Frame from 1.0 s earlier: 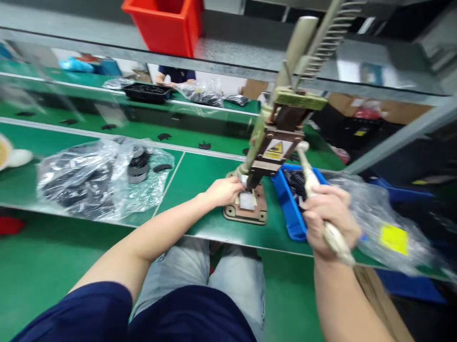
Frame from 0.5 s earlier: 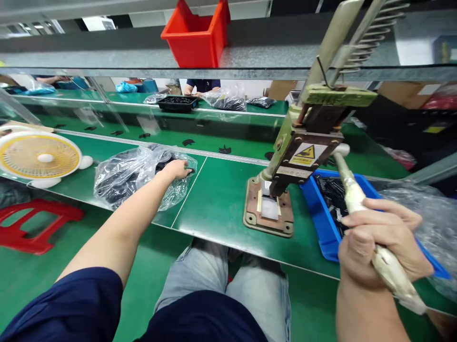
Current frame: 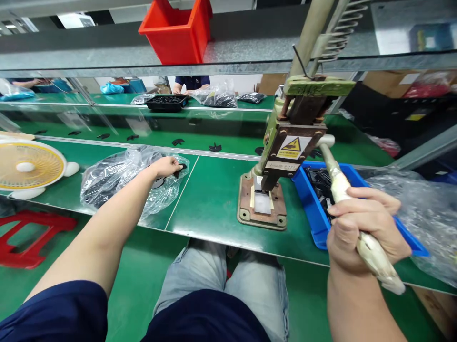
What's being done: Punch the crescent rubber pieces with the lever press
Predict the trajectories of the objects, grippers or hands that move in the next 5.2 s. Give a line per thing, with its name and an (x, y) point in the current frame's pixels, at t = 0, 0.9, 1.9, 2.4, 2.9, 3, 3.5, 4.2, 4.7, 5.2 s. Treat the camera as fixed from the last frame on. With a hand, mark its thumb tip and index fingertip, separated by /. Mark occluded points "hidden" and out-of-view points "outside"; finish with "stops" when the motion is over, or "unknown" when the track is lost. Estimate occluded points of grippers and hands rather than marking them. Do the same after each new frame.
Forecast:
black crescent rubber piece: (176, 172) (256, 185) (261, 194) stops
black crescent rubber piece: (182, 166) (182, 166) (179, 168) (202, 181) (234, 198) (235, 199) (248, 190) (253, 192) stops
left hand: (183, 167)/(177, 169) (263, 190)/(254, 190) (184, 167)/(182, 164) unknown
right hand: (338, 216)/(335, 225) (346, 219)/(335, 227) (341, 218)/(338, 224) (343, 217)/(338, 226) (342, 217)/(336, 226) (342, 218)/(337, 227) (343, 219)/(337, 228) (345, 218)/(337, 227) (347, 219)/(337, 227) (348, 217)/(338, 227)

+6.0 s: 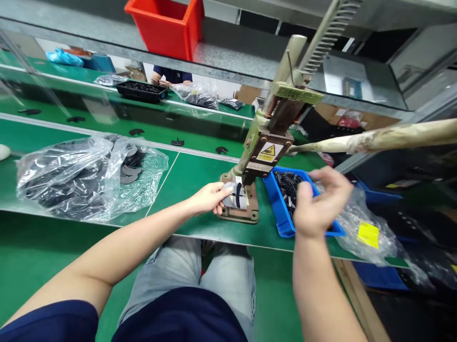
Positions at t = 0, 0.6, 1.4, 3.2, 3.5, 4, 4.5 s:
black crescent rubber piece: (238, 195) (241, 215) (235, 212) hidden hidden hidden hidden
black crescent rubber piece: (229, 197) (230, 214) (225, 215) hidden hidden hidden hidden
small black strip: hidden hidden hidden hidden hidden (306, 202) (236, 235)
left hand: (236, 187)/(227, 196) (238, 207)/(229, 218) (234, 212)/(224, 206) (280, 261)/(277, 258) (279, 258)/(276, 257) (275, 252)/(272, 252) (231, 237)/(237, 230)
right hand: (296, 181)/(315, 168) (234, 215)/(235, 218) (235, 224)/(232, 220) unknown

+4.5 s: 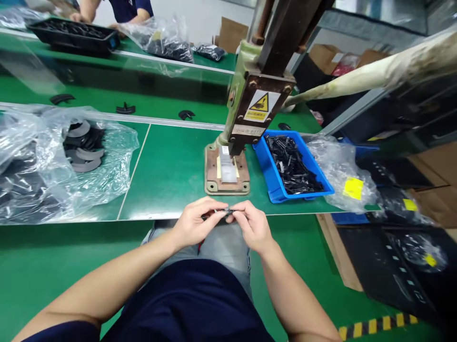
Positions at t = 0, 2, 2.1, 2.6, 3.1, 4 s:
cream press lever handle: (382, 72) (337, 154) (307, 169) hidden hidden (304, 167)
black crescent rubber piece: hidden hidden hidden hidden (106, 160) (202, 160)
left hand: (223, 214)/(229, 207) (222, 163)/(229, 163) (223, 164)/(229, 163) (113, 156)/(110, 148) (105, 169)/(104, 158) (207, 164)/(201, 169)
right hand: (235, 213)/(231, 212) (342, 158)/(336, 179) (306, 182)/(305, 193) unknown

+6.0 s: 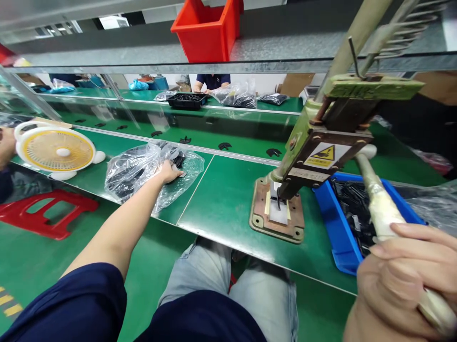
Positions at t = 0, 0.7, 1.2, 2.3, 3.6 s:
cream press lever handle: (396, 236) (397, 240) (401, 238) outside outside
black crescent rubber piece: (278, 200) (278, 200) (278, 200) (279, 201) (273, 230)
black crescent rubber piece: (177, 166) (251, 199) (269, 197) (269, 201) (266, 230)
left hand: (184, 173)/(174, 166) (255, 203)/(246, 206) (277, 197)/(268, 200) (274, 197)/(267, 202) (272, 236)/(255, 232)
right hand: (401, 268)/(399, 275) (395, 263)/(389, 276) (402, 266)/(389, 278) outside (273, 245)/(271, 243)

